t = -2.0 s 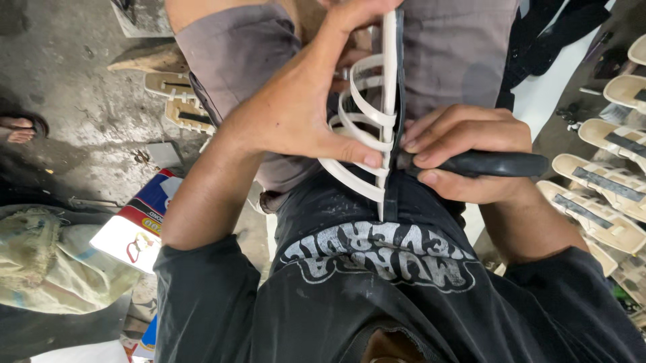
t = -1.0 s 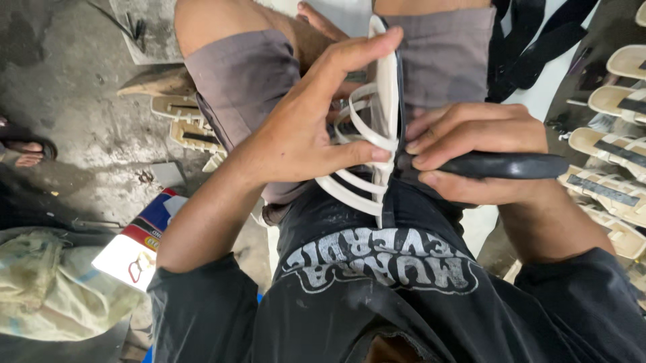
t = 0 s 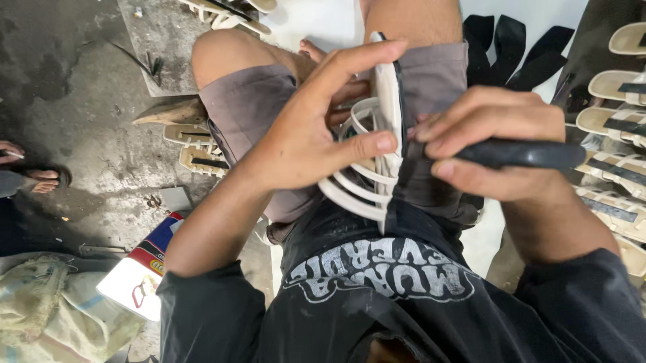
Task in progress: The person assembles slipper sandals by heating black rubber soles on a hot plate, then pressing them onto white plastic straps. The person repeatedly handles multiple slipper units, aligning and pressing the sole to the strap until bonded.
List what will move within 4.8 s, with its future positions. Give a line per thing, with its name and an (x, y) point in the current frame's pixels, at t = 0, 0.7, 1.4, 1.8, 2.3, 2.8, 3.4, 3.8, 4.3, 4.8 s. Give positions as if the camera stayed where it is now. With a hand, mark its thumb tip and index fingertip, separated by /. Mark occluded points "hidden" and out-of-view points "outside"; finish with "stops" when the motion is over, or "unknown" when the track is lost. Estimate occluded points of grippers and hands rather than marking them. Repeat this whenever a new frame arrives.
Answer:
white strappy sandal with black sole: (380, 136) (375, 131) (371, 138) (371, 158) (365, 157) (364, 150) (365, 150) (369, 150) (352, 145) (348, 144)
black-handled hammer: (500, 153) (495, 146) (475, 164) (456, 176) (457, 191) (456, 189) (447, 171) (445, 169) (447, 196) (432, 221)
left hand: (393, 153)/(390, 60) (391, 136)/(403, 87) (387, 175)/(400, 93) (385, 188)/(398, 132) (389, 204)/(409, 170) (398, 221)/(392, 124) (370, 181)/(378, 126) (380, 188)/(401, 138) (384, 173)/(386, 119) (358, 162)/(307, 79)
right hand: (431, 166)/(433, 149) (432, 155)/(437, 137) (428, 186)/(428, 170) (413, 189)/(411, 179) (417, 205)/(415, 196) (415, 213)/(413, 203) (411, 192)/(406, 181) (412, 193)/(406, 183) (401, 226)/(403, 170) (387, 207)/(402, 184)

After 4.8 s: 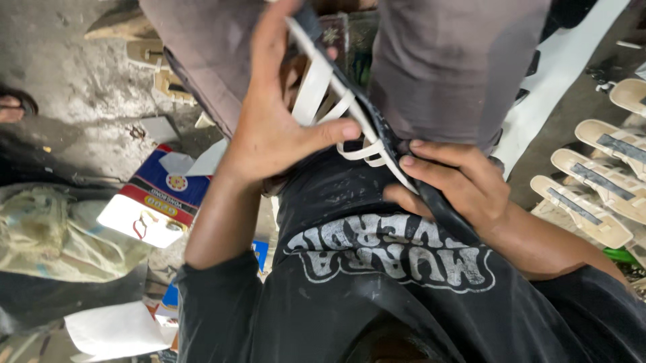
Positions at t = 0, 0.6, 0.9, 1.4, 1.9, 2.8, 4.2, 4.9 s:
white strappy sandal with black sole: (345, 109) (360, 108) (375, 109) (367, 109) (376, 109) (372, 116) (381, 123) (374, 124)
black-handled hammer: (442, 210) (469, 163) (481, 156) (472, 153) (489, 167) (490, 139) (510, 129) (515, 129)
left hand: (357, 134)/(290, 11) (375, 164)/(357, 32) (386, 178)/(391, 43) (374, 171)/(356, 30) (377, 174)/(377, 40) (377, 142)/outside (376, 126)/(384, 13) (371, 129)/(377, 24)
right hand: (388, 188)/(410, 163) (424, 177)/(421, 161) (421, 183)/(418, 171) (421, 179)/(417, 166) (420, 195)/(418, 179) (421, 154)/(418, 144) (420, 146)/(421, 131) (428, 141)/(423, 115)

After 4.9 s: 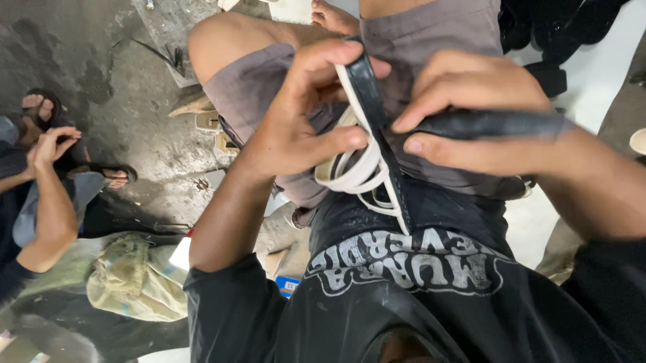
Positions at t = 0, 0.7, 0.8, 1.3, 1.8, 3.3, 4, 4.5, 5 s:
white strappy sandal with black sole: (365, 141) (419, 38) (406, 43) (407, 60) outside outside (417, 43) (382, 103) (371, 152)
black-handled hammer: (479, 125) (436, 161) stops
left hand: (366, 146)/(349, 62) (318, 25)/outside (328, 51)/outside (361, 57)/(357, 18) outside outside (404, 43)/(413, 5) (322, 115)/(346, 46) (314, 128)/(329, 101)
right hand: (422, 149)/(409, 127) (541, 47)/(533, 16) (512, 57)/(506, 25) (458, 56)/(452, 60) (505, 41)/outside outside (473, 94)/(458, 79) (435, 140)/(428, 131) (414, 189)/(412, 184)

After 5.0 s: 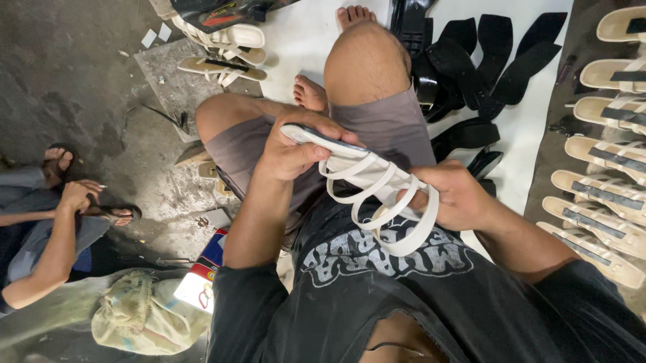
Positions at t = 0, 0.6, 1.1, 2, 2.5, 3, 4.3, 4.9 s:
white strappy sandal with black sole: (368, 182) (354, 200) (359, 60) outside stops
left hand: (324, 156)/(334, 136) (299, 187)/(305, 168) (284, 18)/outside outside outside outside outside outside
right hand: (403, 198)/(402, 196) (387, 202)/(391, 167) (438, 130)/(441, 100) outside unknown

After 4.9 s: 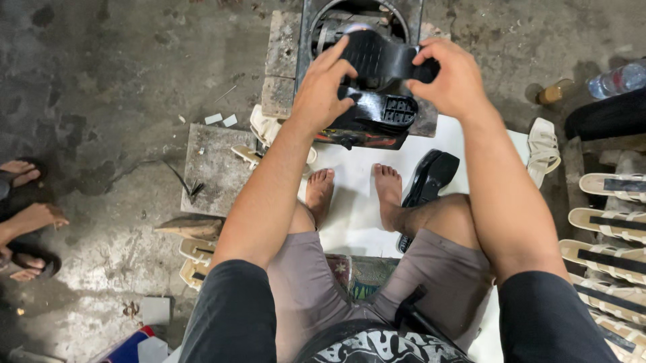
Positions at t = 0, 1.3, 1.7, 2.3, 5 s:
black rubber sole: (384, 58) (375, 106) (415, 259) (406, 249) (440, 269)
left hand: (349, 102)/(349, 73) (356, 136)/(347, 97) unknown
right hand: (409, 84)/(420, 61) (416, 135)/(416, 102) (452, 271)/(464, 250) (454, 237)/(455, 227) unknown

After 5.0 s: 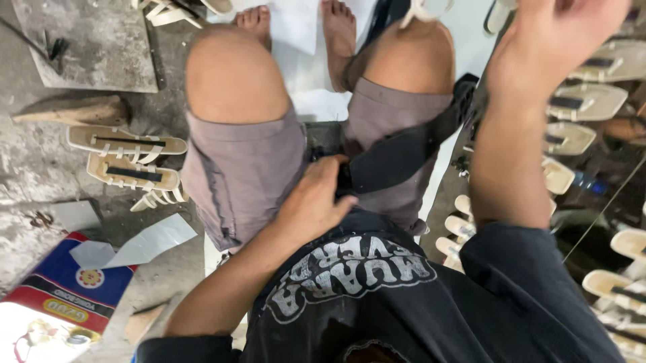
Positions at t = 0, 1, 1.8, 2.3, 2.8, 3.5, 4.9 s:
black rubber sole: (409, 149) (409, 160) (409, 160) (516, 112) (446, 193) (404, 202) (423, 127)
white strappy sandal upper with tan underside: hidden (552, 90) (347, 119) (369, 149) (381, 155) (367, 186) (413, 86)
left hand: (353, 195)/(341, 158) (423, 243)/(426, 233) (340, 88)/(307, 39) (354, 110)/(345, 66) (367, 118)/(373, 69) (335, 157)/(384, 101) (326, 155)/(298, 109)

